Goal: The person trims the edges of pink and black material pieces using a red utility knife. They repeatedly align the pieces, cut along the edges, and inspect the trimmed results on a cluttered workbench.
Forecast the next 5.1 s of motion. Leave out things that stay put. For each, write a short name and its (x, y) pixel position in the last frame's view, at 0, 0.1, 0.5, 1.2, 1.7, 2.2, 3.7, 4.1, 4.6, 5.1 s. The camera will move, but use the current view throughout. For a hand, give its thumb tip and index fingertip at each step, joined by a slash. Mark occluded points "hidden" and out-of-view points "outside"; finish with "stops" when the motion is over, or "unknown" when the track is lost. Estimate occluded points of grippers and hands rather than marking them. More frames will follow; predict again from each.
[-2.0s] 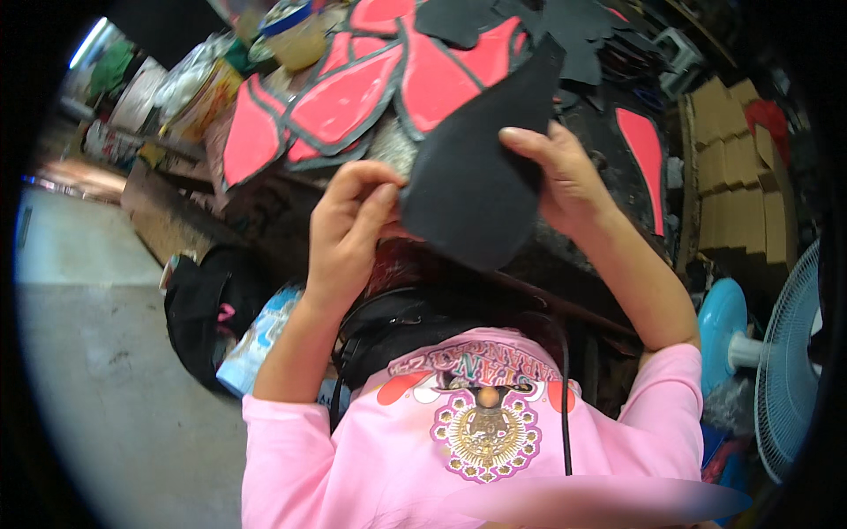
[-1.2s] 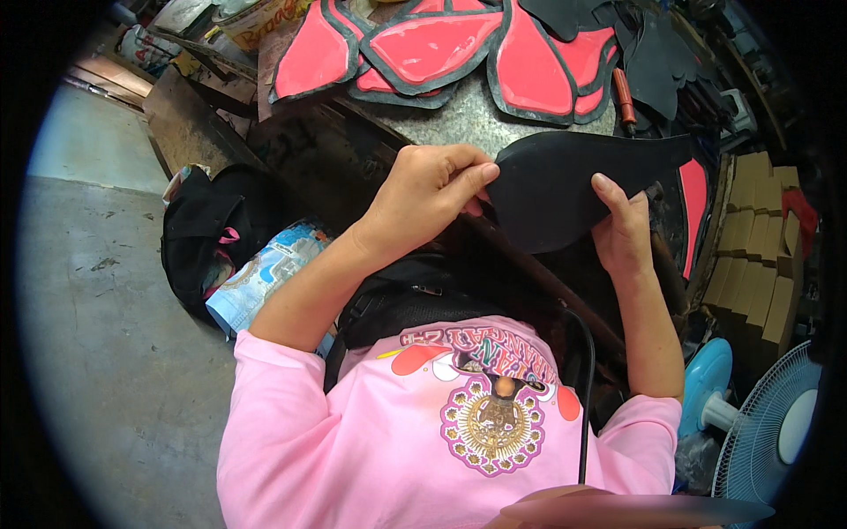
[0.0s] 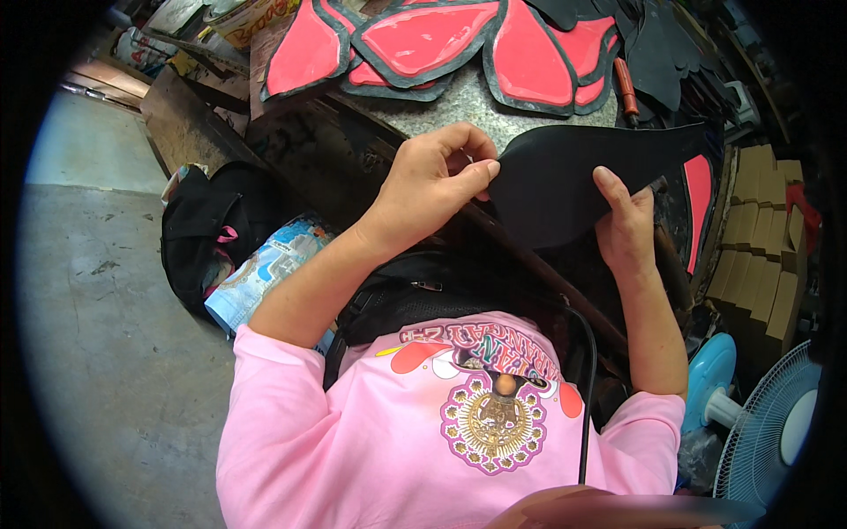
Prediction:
black and pink teardrop-shaped material piece: (566, 177) (566, 176) (565, 171) (559, 173) (557, 180) (555, 181) stops
left hand: (496, 166)/(494, 161) (496, 164)/(495, 158) (491, 159)/(490, 151) (493, 155)/(492, 138) (495, 167)/(493, 159) (502, 164)/(497, 153) (507, 162)/(506, 144) (508, 160)/(503, 148) stops
right hand: (594, 174)/(592, 156) (594, 172)/(592, 154) (590, 174)/(587, 150) (583, 177)/(583, 157) (582, 173)/(580, 158) (576, 178)/(574, 168) (565, 187)/(564, 182) (562, 188)/(560, 185) stops

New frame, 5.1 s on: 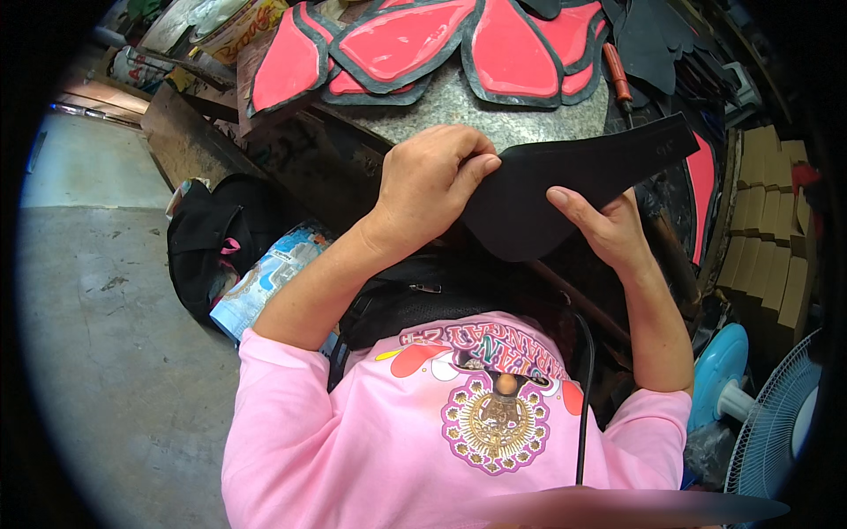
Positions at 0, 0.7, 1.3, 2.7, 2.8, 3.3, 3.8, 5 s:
black and pink teardrop-shaped material piece: (540, 185) (538, 185) (547, 193) (558, 196) (558, 200) (556, 195) (549, 197) (549, 198)
left hand: (493, 162)/(485, 151) (491, 162)/(484, 149) (500, 165)/(500, 157) (516, 163)/(512, 158) (516, 167)/(510, 165) (522, 161)/(521, 144) (520, 161)/(515, 151) (553, 161)/(548, 145)
right hand: (547, 192)/(548, 191) (549, 192)/(546, 186) (574, 167)/(565, 166) (589, 164)/(578, 157) (586, 166)/(576, 160) (585, 166)/(574, 160) (587, 162)/(570, 163) (589, 160)/(570, 170)

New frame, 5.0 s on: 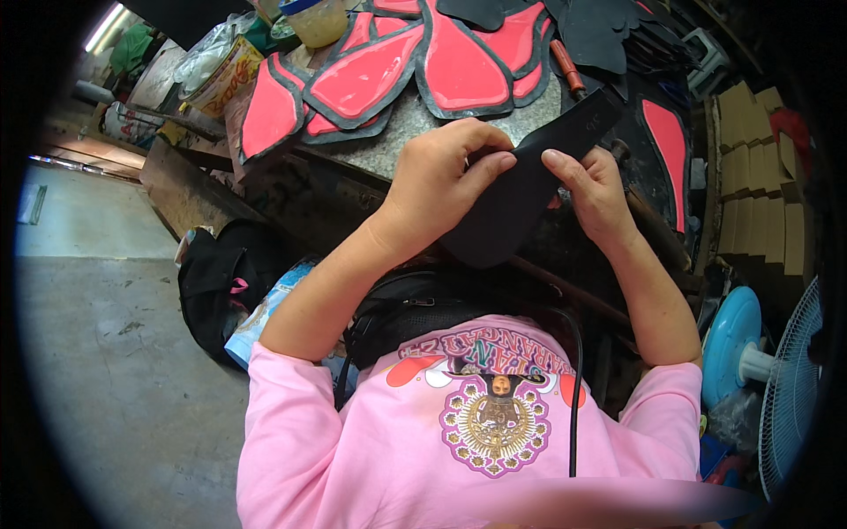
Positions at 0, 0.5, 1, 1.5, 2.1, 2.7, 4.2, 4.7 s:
black and pink teardrop-shaped material piece: (513, 196) (500, 194) (496, 190) (526, 271) (526, 163) (522, 152) (518, 179) (532, 174)
cobbler's hammer with wooden handle: (622, 162) (622, 162) (622, 162) (622, 162) (610, 186) (628, 104) (537, 144) (547, 142)
left hand: (509, 161)/(502, 148) (490, 155)/(493, 148) (466, 165)/(469, 160) (505, 207)/(528, 194) (467, 158)/(460, 144) (472, 174)/(463, 158) (468, 190)/(464, 180) (482, 177)/(477, 164)
right hand: (543, 153)/(531, 167) (565, 135)/(551, 150) (575, 123)/(567, 144) (539, 148)/(528, 172) (616, 214)/(631, 190) (635, 144)/(627, 109) (550, 158)/(553, 129) (555, 171)/(563, 145)

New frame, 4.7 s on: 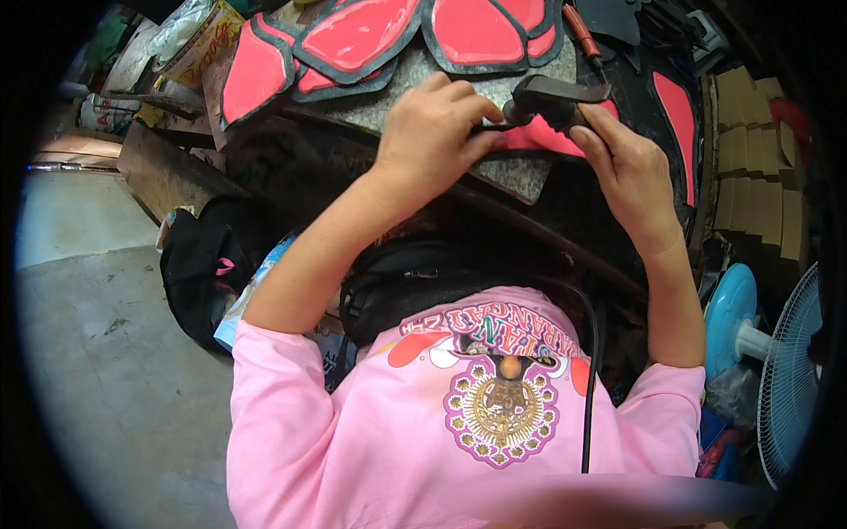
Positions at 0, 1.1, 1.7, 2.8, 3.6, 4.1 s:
black and pink teardrop-shaped material piece: (549, 136) (545, 140) (542, 138) (560, 139) (526, 138) (556, 116)
cobbler's hammer with wooden handle: (564, 103) (566, 115) (551, 117) (606, 115) (607, 140) (584, 144)
left hand: (494, 137)/(490, 122) (487, 145)/(481, 127) (472, 151)/(474, 138) (487, 158)/(468, 57) (458, 177)/(476, 142) (459, 170)/(468, 144)
right hand: (574, 134)/(580, 108) (583, 140)/(587, 112) (568, 136)/(573, 109) (586, 152)/(593, 135) (617, 165)/(615, 140) (594, 163)/(596, 140)

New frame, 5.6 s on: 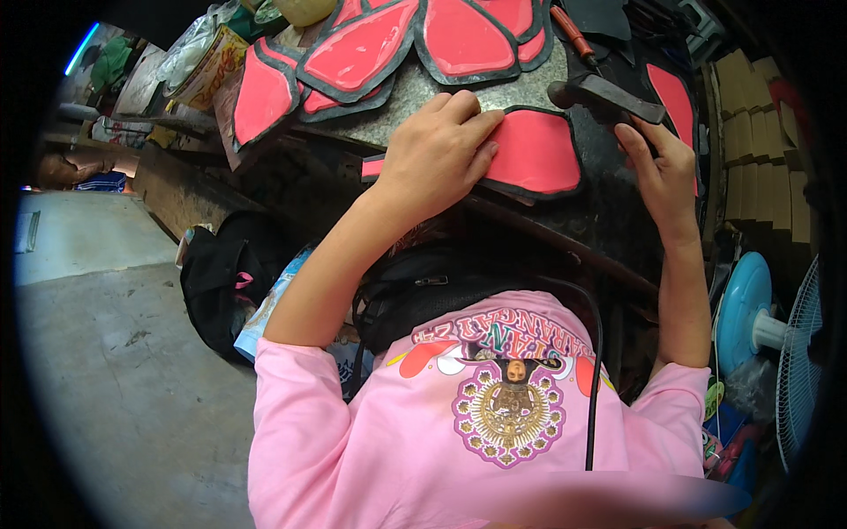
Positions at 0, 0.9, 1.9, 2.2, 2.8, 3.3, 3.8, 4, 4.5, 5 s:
black and pink teardrop-shaped material piece: (519, 153) (521, 157) (523, 154) (522, 158) (520, 153) (511, 159) (460, 150) (469, 152) (513, 190) (515, 235)
cobbler's hammer with wooden handle: (609, 103) (552, 96) (576, 93) (544, 98) (574, 85) (598, 86) (595, 128) (595, 128) (618, 143) (618, 143)
left hand: (491, 146)/(498, 113) (497, 145)/(485, 122) (501, 144)/(486, 99) (497, 145)/(479, 100) (491, 151)/(483, 118) (480, 185)/(507, 158) (433, 123)/(434, 120) (445, 125)/(448, 128) (480, 192)/(483, 170) (483, 225)/(493, 206)
right hand: (620, 126)/(620, 108) (565, 117)/(567, 102) (594, 113)/(596, 97) (557, 118)/(562, 92) (584, 110)/(589, 89) (605, 103)/(613, 74) (614, 145)/(621, 114) (613, 147)/(620, 122) (563, 133)/(563, 116) (537, 160)/(529, 134)

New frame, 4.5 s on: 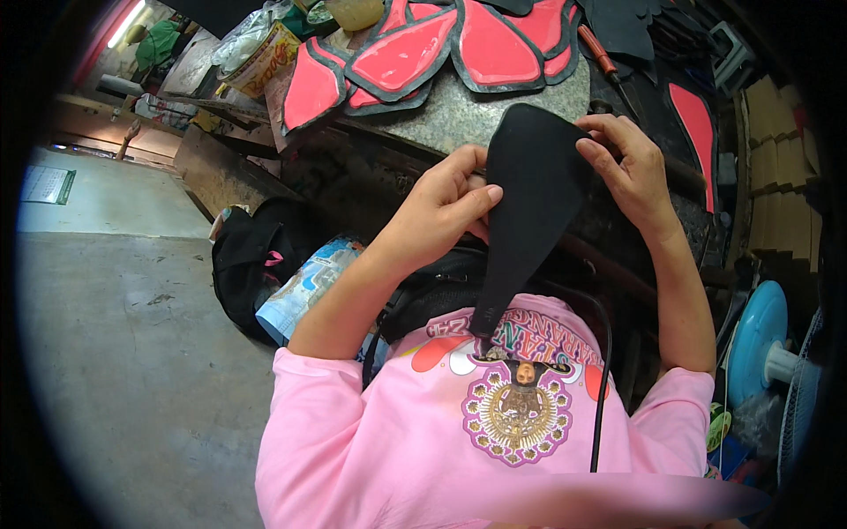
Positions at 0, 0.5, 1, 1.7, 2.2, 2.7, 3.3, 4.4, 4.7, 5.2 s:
black and pink teardrop-shaped material piece: (532, 192) (530, 231) (521, 262) (525, 227) (499, 190) (516, 189) (521, 224) (532, 236) (535, 241) (534, 245)
left hand: (499, 189)/(505, 171) (500, 219)/(511, 204) (499, 231)/(512, 221) (496, 197)/(502, 185) (446, 153)/(461, 147) (456, 179)/(457, 144) (497, 196)/(495, 178) (507, 208)/(507, 188) (510, 209)/(512, 195) (519, 211)/(515, 200)
right hand: (581, 142)/(583, 128) (553, 163)/(546, 139) (550, 191)/(551, 183) (556, 172)/(541, 152) (545, 181)/(536, 172) (550, 166)/(550, 178) (541, 183)/(537, 175) (545, 191)/(542, 176) (542, 194)/(538, 172) (542, 200)/(539, 186)

